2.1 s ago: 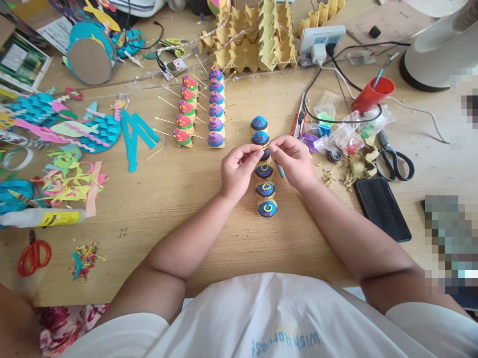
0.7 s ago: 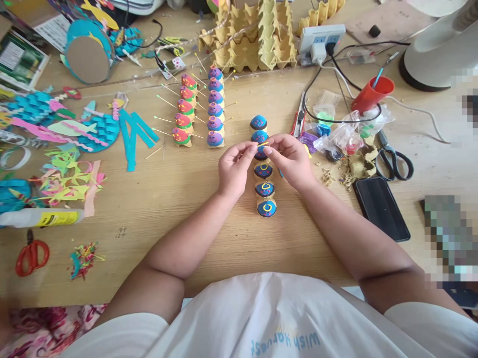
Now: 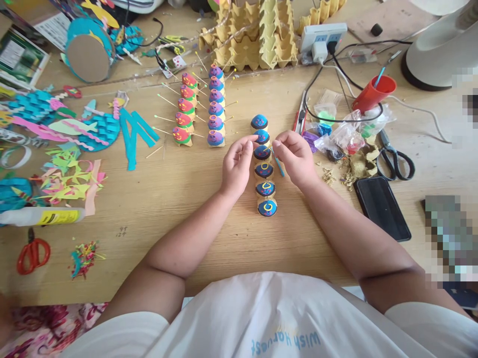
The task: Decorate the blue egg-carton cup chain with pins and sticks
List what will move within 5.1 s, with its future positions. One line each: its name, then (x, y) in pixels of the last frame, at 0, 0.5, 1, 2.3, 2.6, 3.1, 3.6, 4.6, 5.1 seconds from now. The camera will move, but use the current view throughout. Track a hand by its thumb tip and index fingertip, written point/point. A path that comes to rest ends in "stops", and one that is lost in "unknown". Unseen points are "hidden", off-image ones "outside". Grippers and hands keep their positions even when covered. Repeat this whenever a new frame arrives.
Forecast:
left hand: (252, 141)/(258, 138) (255, 143)/(257, 141) (255, 143)/(262, 153) (259, 145)/(256, 153) (259, 144)/(255, 153) (256, 143)/(254, 152) (254, 145)/(254, 150) (255, 142)/(258, 148) (256, 142)/(258, 147)
right hand: (272, 140)/(277, 150) (272, 136)/(275, 151) (267, 141)/(271, 154) (266, 150)/(265, 153) (266, 149)/(267, 151) (266, 148)/(268, 150) (267, 147)/(265, 151) (264, 143)/(261, 147) (270, 135)/(265, 146)

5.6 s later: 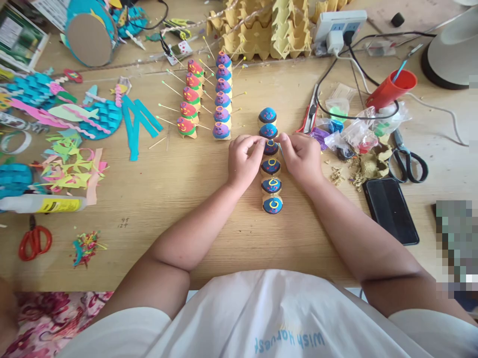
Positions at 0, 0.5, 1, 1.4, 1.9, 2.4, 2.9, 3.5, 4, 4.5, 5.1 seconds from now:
right hand: (280, 134)/(275, 152) (275, 135)/(276, 154) (275, 134)/(275, 154) (274, 136)/(273, 147) (274, 142)/(272, 143) (283, 145)/(270, 141) (284, 146)/(270, 142) (284, 146)/(269, 143) (286, 144)/(279, 141) (288, 155)/(286, 158) (288, 154)/(285, 155)

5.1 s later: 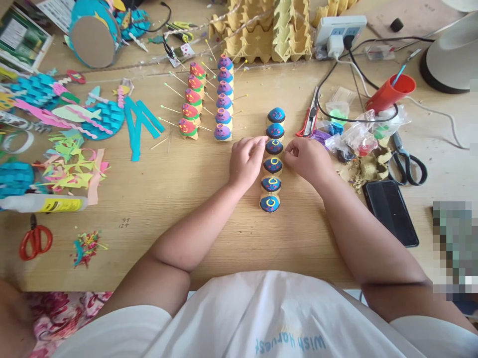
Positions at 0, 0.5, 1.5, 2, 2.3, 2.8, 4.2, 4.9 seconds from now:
right hand: (288, 155)/(286, 157) (293, 155)/(291, 156) (296, 117)/(291, 127) (283, 127)/(288, 137) (276, 133)/(282, 141) (274, 136)/(280, 143) (279, 138)/(283, 142) (281, 137)/(282, 140)

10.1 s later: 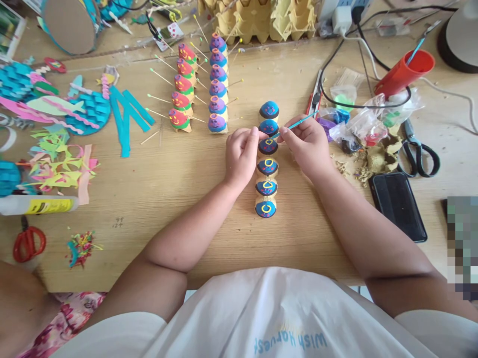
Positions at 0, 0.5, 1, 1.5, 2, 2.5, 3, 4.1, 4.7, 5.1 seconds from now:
light blue sculpting stick: (295, 125) (296, 125) (296, 124) (298, 124) (300, 124) (291, 126) (285, 141) stops
left hand: (259, 125)/(266, 140) (259, 125)/(266, 139) (257, 125)/(267, 139) (263, 132)/(273, 138) (262, 132)/(274, 138) (248, 126)/(261, 128) (249, 126)/(260, 126) (277, 142)/(274, 140) (271, 138)/(268, 130) (254, 130)/(253, 127)
right hand: (281, 127)/(279, 130) (281, 126)/(280, 130) (282, 126)/(280, 128) (283, 120)/(289, 128) (281, 121)/(288, 130) (289, 133)/(293, 134) (298, 112)/(292, 111) (291, 129)/(277, 96) (284, 129)/(287, 137) (289, 124)/(287, 138)

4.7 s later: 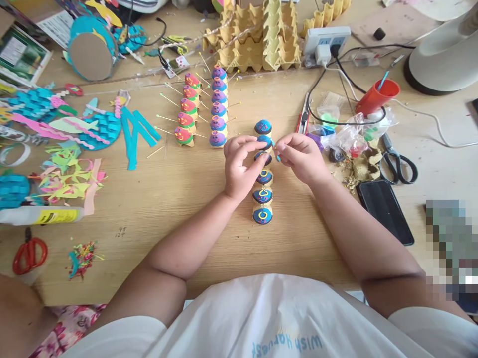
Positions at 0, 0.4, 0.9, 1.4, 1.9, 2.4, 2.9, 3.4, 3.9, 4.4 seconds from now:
blue egg-carton cup chain: (263, 173) (263, 173) (263, 172) (265, 178) (265, 182) (265, 188) stops
left hand: (265, 151)/(262, 144) (250, 144)/(250, 142) (247, 144)/(254, 136) (248, 144)/(253, 138) (253, 145)/(259, 137) (253, 145)/(260, 142) (272, 157)/(271, 152) (265, 151)/(264, 152) (271, 156)/(268, 148) (266, 152)/(265, 152)
right hand: (275, 144)/(279, 150) (280, 140)/(279, 151) (272, 142)/(274, 152) (272, 140)/(277, 151) (272, 144)/(274, 152) (274, 143)/(275, 155) (273, 151)/(274, 166) (267, 159)/(264, 150) (272, 152)/(276, 159) (271, 156)/(267, 150)

